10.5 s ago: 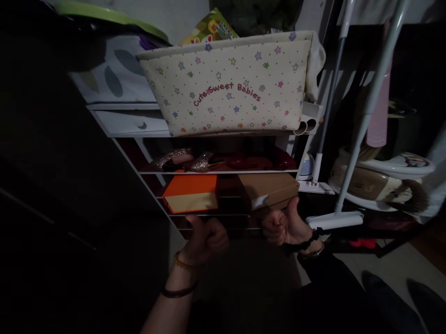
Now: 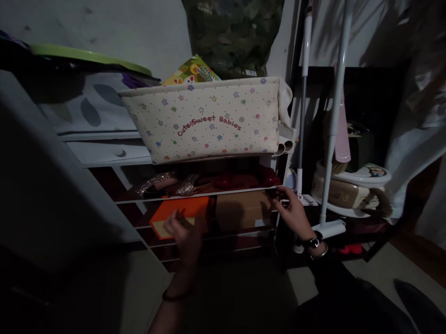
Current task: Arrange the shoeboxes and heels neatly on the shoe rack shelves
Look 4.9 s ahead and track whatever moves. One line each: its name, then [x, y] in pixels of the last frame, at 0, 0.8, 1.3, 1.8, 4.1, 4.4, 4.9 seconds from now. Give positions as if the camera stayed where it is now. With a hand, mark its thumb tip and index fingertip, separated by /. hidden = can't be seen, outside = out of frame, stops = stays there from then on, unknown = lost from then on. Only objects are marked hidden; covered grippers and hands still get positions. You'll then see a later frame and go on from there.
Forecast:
glittery high heel: [155, 184] [155, 184] [155, 184] [155, 184] [172, 177] [172, 178] [175, 179]
glittery high heel: [187, 186] [187, 186] [187, 186] [187, 186] [198, 173] [196, 174] [198, 178]
dark red high heel: [231, 180] [232, 178] [241, 176] stops
dark red high heel: [268, 176] [267, 176] [260, 173] stops
left hand: [198, 214]/[178, 208] [228, 181]/[224, 168] [238, 177]/[240, 161] [239, 184]/[235, 164] [180, 182]/[170, 165] [181, 182]/[171, 169] [178, 205]/[161, 192]
right hand: [274, 199]/[275, 188] [263, 179]/[267, 174] [256, 173]/[257, 162] [257, 179]/[268, 164] [194, 173]/[198, 170] [194, 175]/[200, 170] [213, 206]/[220, 189]

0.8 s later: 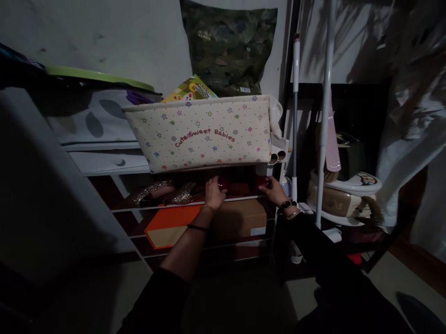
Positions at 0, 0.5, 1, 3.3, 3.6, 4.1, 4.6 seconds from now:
glittery high heel: [152, 192] [152, 192] [152, 192] [169, 186] stops
glittery high heel: [183, 195] [183, 195] [183, 195] [194, 182] [193, 183] [194, 187] [194, 187]
dark red high heel: [229, 186] [237, 185] stops
dark red high heel: [262, 185] [255, 181] stops
left hand: [224, 190]/[220, 176] [234, 185]/[236, 170] [235, 192]/[231, 173] [177, 190]/[168, 174] [178, 191]/[169, 178] [174, 214]/[157, 201] [206, 261]/[179, 218]
right hand: [259, 187]/[263, 183] [252, 181]/[253, 170] [253, 188]/[263, 173] [191, 182]/[195, 179] [191, 183]/[197, 178] [208, 215]/[216, 198] [248, 241]/[254, 195]

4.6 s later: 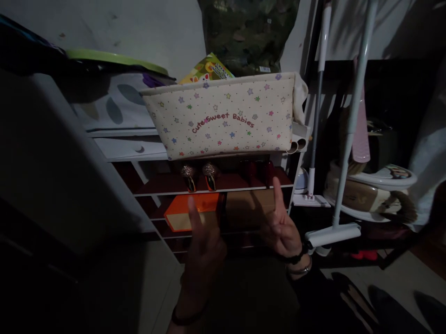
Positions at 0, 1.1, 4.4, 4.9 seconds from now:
brown cardboard shoebox: [249, 208] [249, 208] [261, 243] [275, 228]
left hand: [225, 246]/[197, 204] [229, 251]/[217, 253] unknown
right hand: [267, 229]/[272, 183] [279, 235]/[277, 238] [312, 269]/[296, 262] [292, 279]/[283, 278]

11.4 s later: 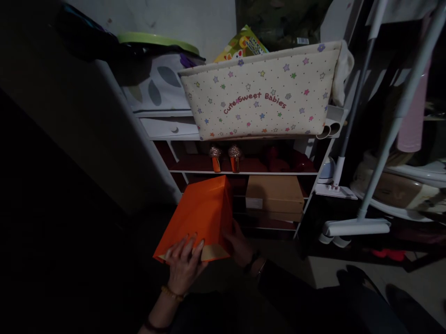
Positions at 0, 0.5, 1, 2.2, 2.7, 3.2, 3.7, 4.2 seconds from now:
orange shoebox: [197, 221] [210, 204] [210, 190] [214, 190] stops
glittery high heel: [235, 156] [235, 156] [235, 156] [230, 165] [230, 162] [236, 162] stops
left hand: [208, 253]/[205, 240] [201, 229]/[205, 220] [198, 208]/[200, 191] [209, 174]/[217, 157] [208, 173]/[206, 155] [207, 236]/[193, 222] [246, 230]/[250, 224] unknown
right hand: [221, 231]/[228, 216] [220, 221]/[224, 213] [213, 208]/[212, 194] [238, 166]/[230, 157] [240, 176]/[234, 157] [328, 228]/[324, 216] [293, 228]/[285, 226] [287, 273]/[287, 266]

